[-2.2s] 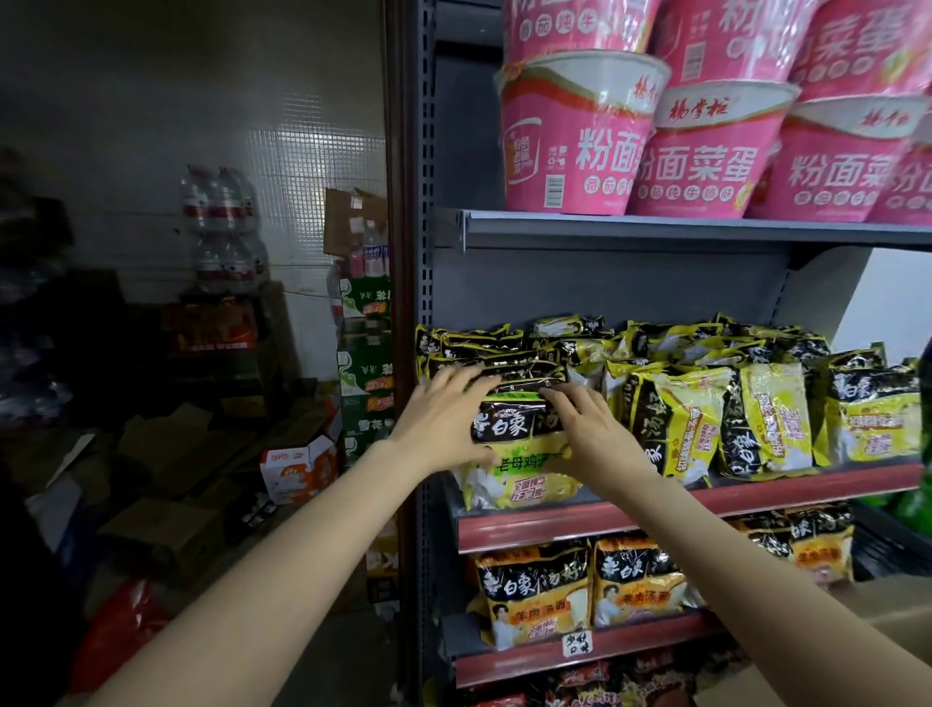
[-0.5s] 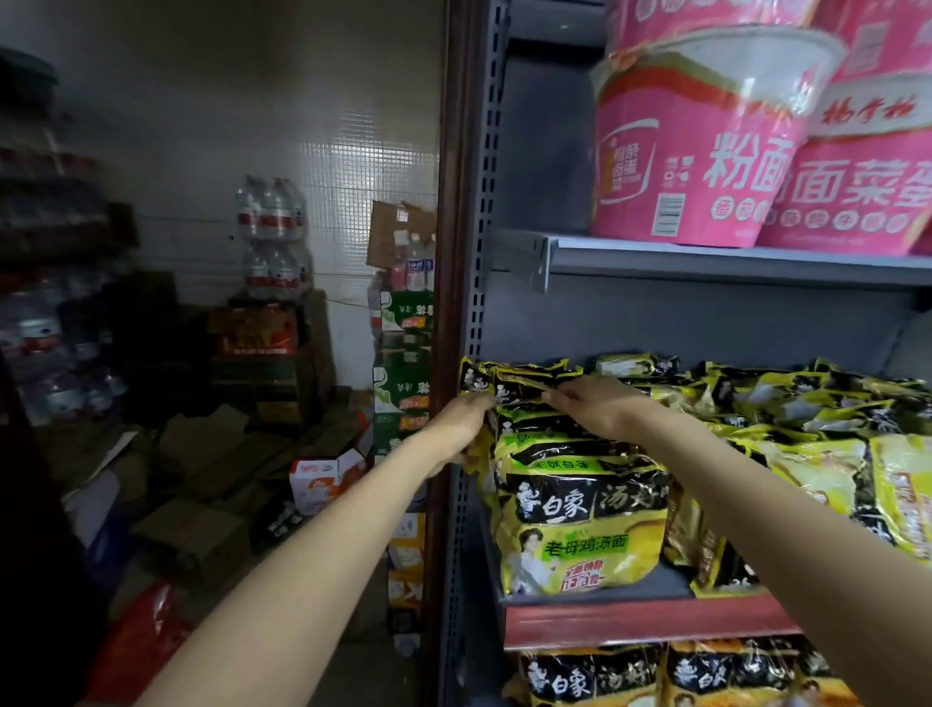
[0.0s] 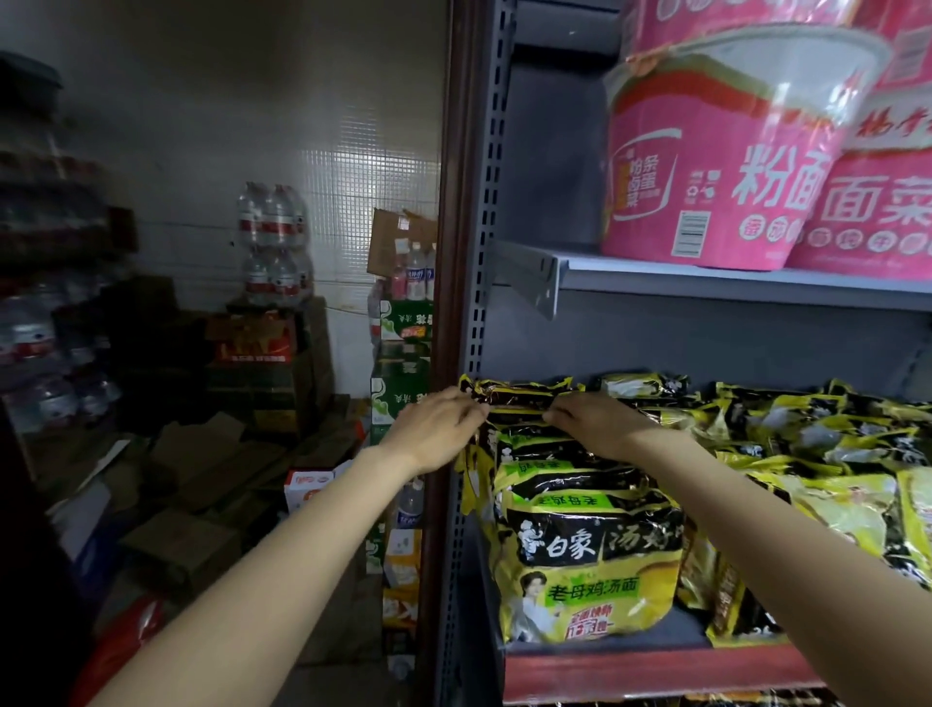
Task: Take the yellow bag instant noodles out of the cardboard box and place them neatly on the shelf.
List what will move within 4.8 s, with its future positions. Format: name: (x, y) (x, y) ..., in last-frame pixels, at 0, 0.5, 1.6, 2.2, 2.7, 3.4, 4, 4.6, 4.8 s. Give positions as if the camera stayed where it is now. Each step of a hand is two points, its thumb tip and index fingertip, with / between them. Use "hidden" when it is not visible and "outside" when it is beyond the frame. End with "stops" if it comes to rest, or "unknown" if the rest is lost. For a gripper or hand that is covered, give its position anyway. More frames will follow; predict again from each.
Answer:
yellow and black noodle bag: (644, 388) (644, 388) (637, 388) (617, 393) (599, 392) (610, 387) (609, 388) (606, 403) (606, 404)
left hand: (487, 402)/(487, 407) (491, 405)/(488, 380) (637, 397)/(635, 390) (637, 396)/(632, 376) (609, 385)/(612, 371) (633, 380)/(637, 359) (637, 364)/(645, 336) (606, 394)/(603, 387) (608, 398)/(605, 384)
right hand: (541, 410)/(547, 417) (522, 418)/(514, 407) (714, 404)/(701, 381) (693, 398)/(678, 364) (691, 396)/(668, 365) (693, 391)/(670, 363) (702, 390)/(674, 379) (699, 400)/(684, 389) (695, 403)/(679, 390)

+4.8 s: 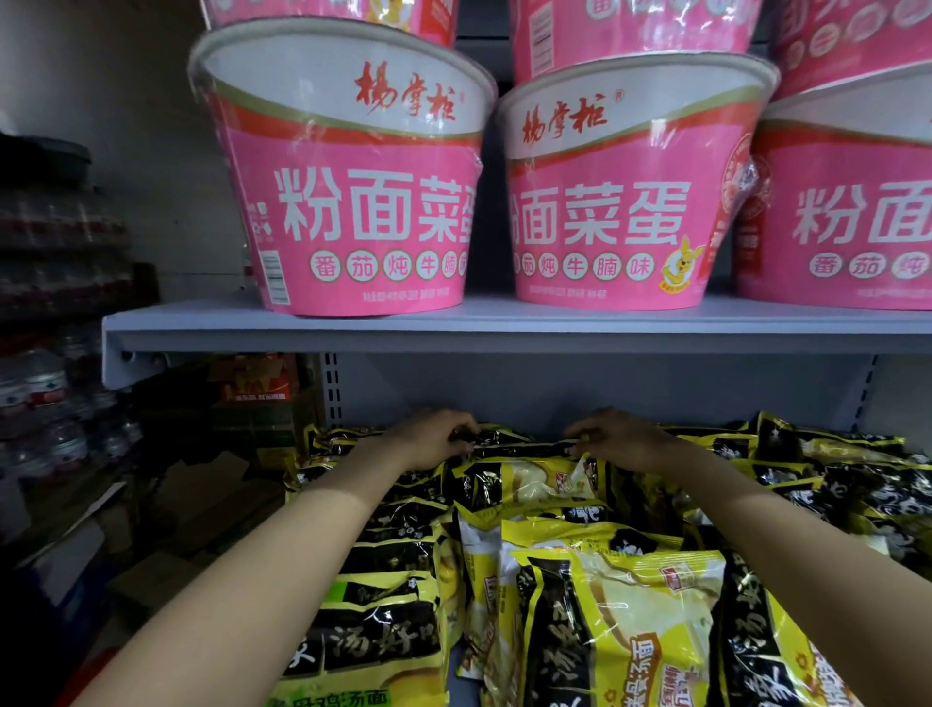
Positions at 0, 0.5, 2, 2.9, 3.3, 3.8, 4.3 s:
left hand: (470, 443)/(477, 427) (465, 427)/(477, 417) (459, 416)/(459, 415) (466, 431)/(471, 424) (462, 427)/(470, 430) (460, 421)/(462, 424) (481, 456)/(486, 450)
right hand: (568, 448)/(561, 431) (550, 439)/(542, 439) (552, 440)/(549, 440) (580, 420)/(574, 429) (574, 452)/(562, 431) (563, 446)/(555, 433) (565, 443)/(570, 447)

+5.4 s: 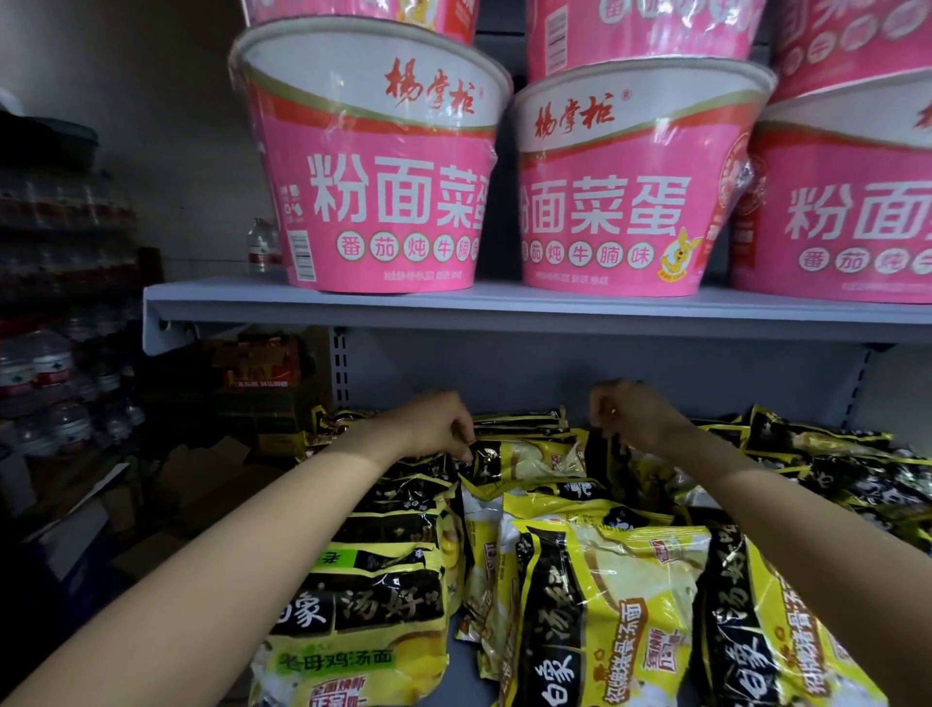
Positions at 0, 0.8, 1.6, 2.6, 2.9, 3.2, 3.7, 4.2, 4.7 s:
yellow and black noodle bag: (524, 459) (533, 459) (529, 452) (531, 461) (535, 454) (537, 455) (538, 453) (567, 445) (537, 455)
left hand: (474, 456)/(473, 437) (482, 455)/(485, 438) (507, 463)/(517, 411) (471, 438)/(469, 430) (507, 452)/(508, 425) (517, 454)/(516, 438) (541, 438)/(542, 414) (544, 419)/(541, 379) (504, 431)/(512, 421)
right hand: (599, 407)/(598, 426) (582, 424)/(586, 420) (570, 456)/(566, 449) (599, 427)/(599, 433) (585, 406)/(585, 410) (586, 443)/(604, 443) (569, 425)/(580, 427) (575, 407)/(569, 404) (582, 432)/(580, 435)

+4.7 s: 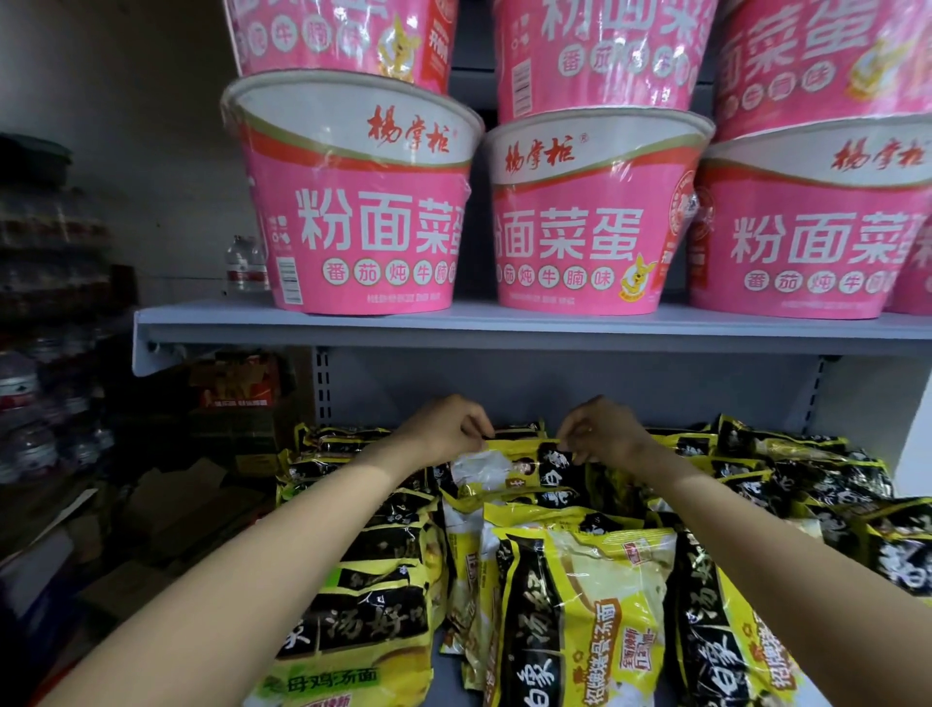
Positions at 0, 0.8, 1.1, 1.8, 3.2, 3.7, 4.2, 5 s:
yellow and black noodle bag: (463, 542) (463, 542) (463, 542) (478, 522) (532, 488) (532, 488) (516, 494) (531, 506)
yellow and black noodle bag: (556, 518) (556, 518) (556, 518) (556, 518) (556, 518) (556, 518) (556, 518) (491, 581)
left hand: (485, 444)/(493, 434) (501, 443)/(502, 416) (473, 471)/(477, 457) (470, 499)/(480, 480) (505, 479)/(501, 458) (500, 455)/(511, 449) (487, 487)/(497, 472) (468, 518)/(500, 508)
right hand: (560, 443)/(558, 446) (518, 459)/(508, 430) (559, 478)/(548, 463) (552, 494)/(544, 485) (552, 459)/(548, 450) (573, 479)/(570, 472) (544, 482)/(532, 477) (621, 573)/(593, 481)

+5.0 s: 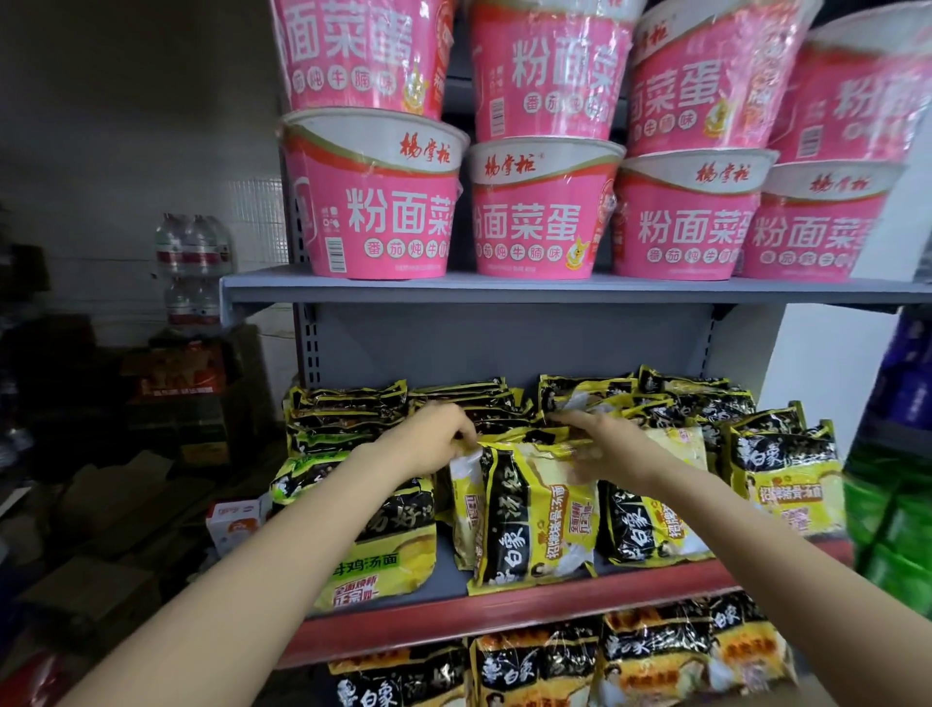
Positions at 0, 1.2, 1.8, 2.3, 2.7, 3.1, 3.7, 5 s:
yellow and black noodle bag: (539, 515) (548, 505) (547, 510) (545, 498) (530, 498) (528, 497) (527, 516) (513, 511)
yellow and black noodle bag: (473, 493) (482, 477) (481, 470) (486, 470) (473, 473) (480, 453) stops
left hand: (455, 444)/(478, 436) (463, 434)/(473, 411) (478, 467)/(497, 376) (474, 458)/(475, 430) (477, 453)/(475, 418) (485, 535)/(474, 417) (433, 503)/(417, 431) (451, 496)/(437, 437)
right hand: (570, 471)/(548, 410) (565, 485)/(571, 426) (563, 473)/(520, 409) (553, 468)/(553, 421) (536, 471)/(544, 419) (539, 459)/(519, 392) (527, 522)/(506, 437) (491, 530)/(479, 435)

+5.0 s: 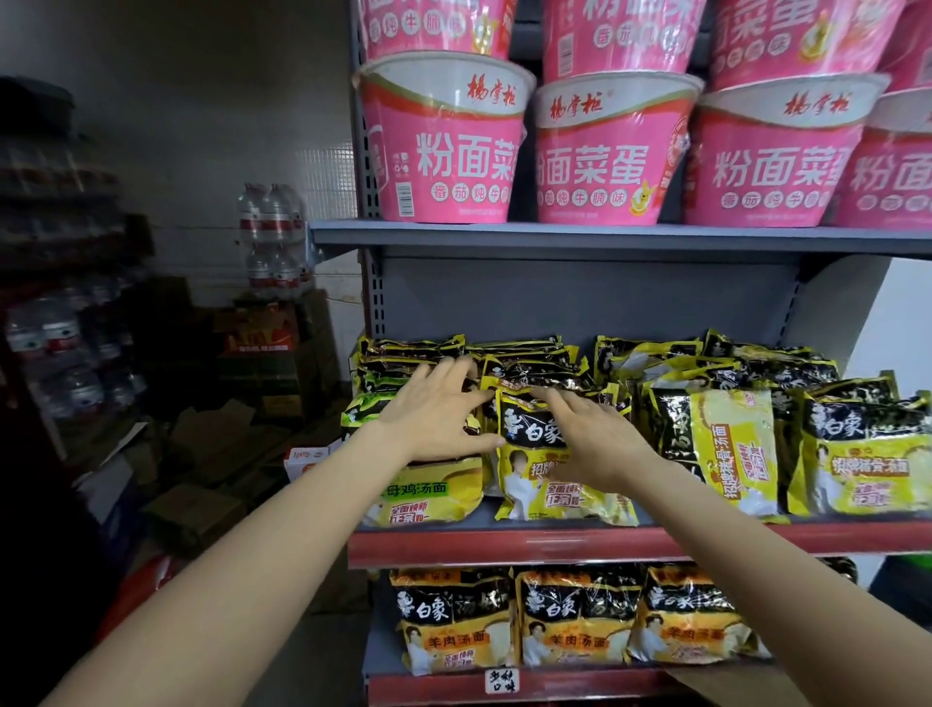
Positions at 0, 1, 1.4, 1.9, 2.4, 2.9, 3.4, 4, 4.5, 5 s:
yellow and black noodle bag: (562, 458) (551, 457) (540, 460) (543, 460) (543, 457) (539, 464) (543, 472) stops
left hand: (503, 436)/(492, 384) (436, 446)/(459, 394) (441, 423)/(455, 396) (435, 428)/(449, 390) (436, 417)/(443, 407) (457, 388)/(466, 362) (505, 391)/(493, 369) (521, 355)/(512, 333) (520, 350)/(510, 333) (541, 438)/(535, 375)
right hand: (540, 471)/(531, 384) (498, 458)/(499, 381) (490, 443)/(492, 384) (497, 455)/(503, 382) (500, 447)/(497, 386) (518, 398)/(523, 367) (560, 384)/(572, 376) (534, 361)/(541, 329) (526, 346)/(539, 325) (539, 426)/(550, 357)

